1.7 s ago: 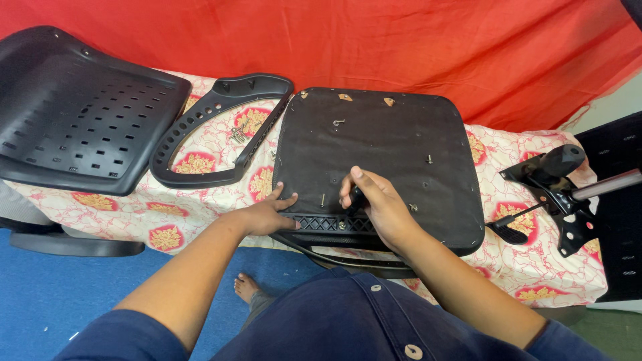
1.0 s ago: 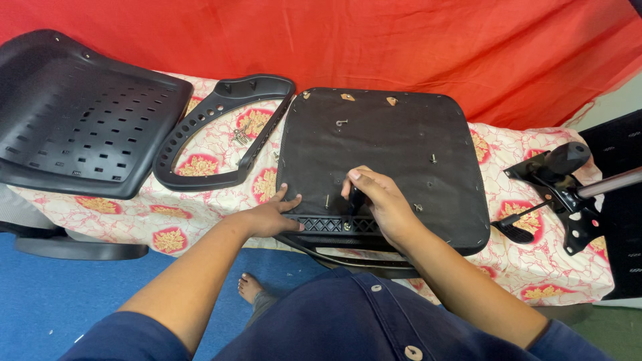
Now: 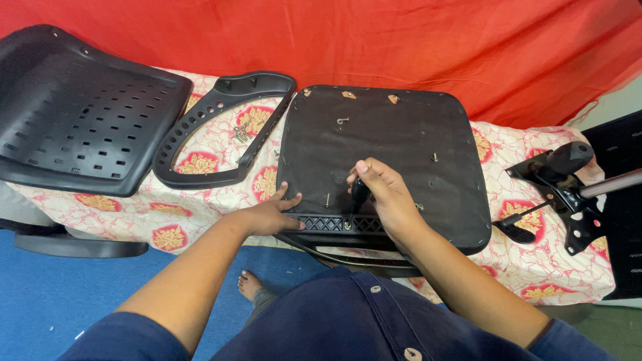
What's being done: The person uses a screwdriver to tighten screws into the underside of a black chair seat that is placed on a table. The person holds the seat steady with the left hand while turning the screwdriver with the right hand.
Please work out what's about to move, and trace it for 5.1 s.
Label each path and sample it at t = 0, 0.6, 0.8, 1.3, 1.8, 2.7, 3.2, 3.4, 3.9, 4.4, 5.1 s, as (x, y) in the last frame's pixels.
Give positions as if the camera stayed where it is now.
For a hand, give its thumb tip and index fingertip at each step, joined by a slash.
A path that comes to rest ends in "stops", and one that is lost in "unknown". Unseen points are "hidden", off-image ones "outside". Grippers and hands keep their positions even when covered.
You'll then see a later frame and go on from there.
right hand: (363, 164)/(351, 183) (365, 164)/(361, 178) (357, 169)/(358, 183) (361, 165)/(354, 196) (372, 157)/(364, 178) (374, 154)/(360, 193) (357, 166)/(350, 184) (368, 158)/(357, 190) (369, 161)/(365, 175) (362, 168)/(355, 188) (366, 162)/(361, 180)

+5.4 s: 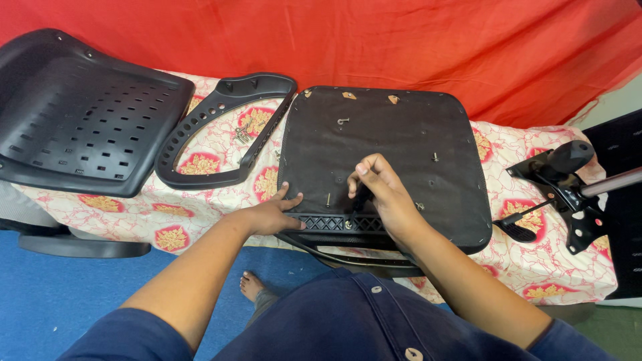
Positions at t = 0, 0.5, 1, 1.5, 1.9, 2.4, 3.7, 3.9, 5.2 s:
black-handled screwdriver: (360, 198) (360, 196) (361, 197) (368, 194) (361, 194) (363, 194) (371, 194) (369, 194) (377, 191)
right hand: (360, 165)/(359, 176) (364, 160)/(352, 185) (358, 164)/(353, 194) (370, 160)/(367, 175) (364, 165)/(354, 182) (370, 161)/(362, 176) (378, 157)/(369, 178) (374, 159)/(368, 170) (391, 158)/(378, 175)

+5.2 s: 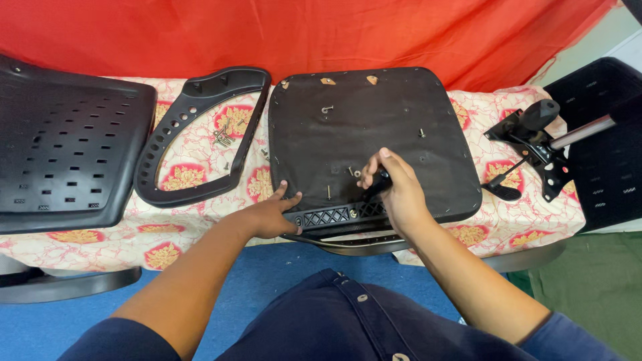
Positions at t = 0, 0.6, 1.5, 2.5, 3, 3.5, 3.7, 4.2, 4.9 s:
right hand: (386, 151)/(374, 170) (394, 142)/(377, 171) (402, 146)/(387, 165) (397, 139)/(384, 158) (396, 141)/(379, 167) (384, 153)/(380, 161) (391, 147)/(381, 165) (388, 141)/(380, 154) (363, 160)/(356, 179)

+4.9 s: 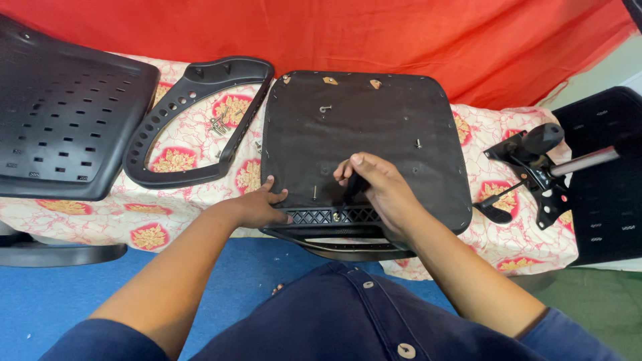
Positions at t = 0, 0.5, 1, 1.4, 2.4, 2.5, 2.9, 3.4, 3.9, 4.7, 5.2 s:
black-handled screwdriver: (354, 188) (355, 194) (356, 195) (350, 193) (338, 194) (341, 195) (336, 204) (340, 202) (333, 207) (347, 194) (346, 192)
left hand: (290, 224)/(286, 194) (294, 216)/(278, 197) (296, 213)/(277, 192) (294, 217)/(276, 192) (280, 238)/(279, 195) (267, 249)/(278, 201) (259, 244)/(279, 203) (260, 246)/(280, 205) (274, 240)/(279, 202) (284, 227)/(280, 202) (285, 225)/(281, 200)
right hand: (356, 156)/(347, 175) (359, 164)/(350, 167) (356, 167)/(350, 179) (353, 163)/(349, 173) (335, 158)/(332, 182) (334, 162)/(334, 184) (328, 198)/(326, 193) (337, 174)/(336, 193) (326, 192)/(324, 196) (347, 164)/(343, 186) (355, 158)/(345, 175)

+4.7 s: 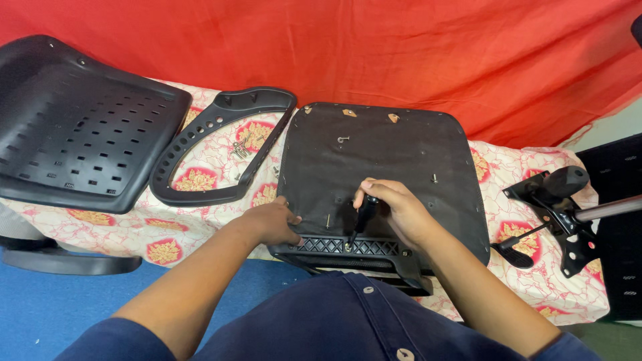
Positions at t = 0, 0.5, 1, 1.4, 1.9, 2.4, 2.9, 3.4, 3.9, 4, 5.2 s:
black-handled screwdriver: (364, 215) (364, 212) (365, 211) (359, 213) (356, 217) (357, 223) (361, 226) (365, 220) (375, 204) (367, 208) (363, 219)
left hand: (300, 246)/(297, 221) (302, 244)/(298, 219) (304, 243)/(291, 224) (303, 241)/(287, 228) (303, 240)/(290, 225) (301, 246)/(289, 233) (312, 253)/(302, 229) (356, 252)/(350, 236) (345, 248)/(349, 230) (343, 251)/(347, 233) (293, 264)/(310, 210)
right hand: (366, 185)/(361, 206) (373, 180)/(364, 196) (365, 177)/(362, 199) (359, 185)/(359, 200) (346, 223)/(347, 209) (360, 203)/(347, 216) (367, 207)/(353, 219) (369, 200)/(352, 203) (382, 179)/(373, 199) (369, 184)/(367, 198) (361, 185)/(360, 217)

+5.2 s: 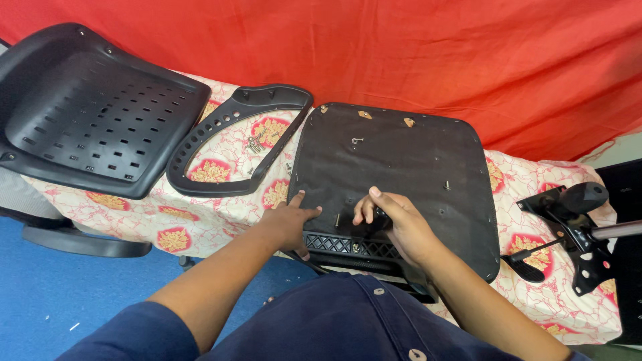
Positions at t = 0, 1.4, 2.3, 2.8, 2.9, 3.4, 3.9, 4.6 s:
right hand: (376, 189)/(373, 221) (386, 175)/(375, 216) (397, 178)/(379, 201) (386, 179)/(373, 211) (384, 182)/(372, 213) (375, 195)/(370, 208) (364, 207)/(353, 210) (379, 194)/(371, 212)

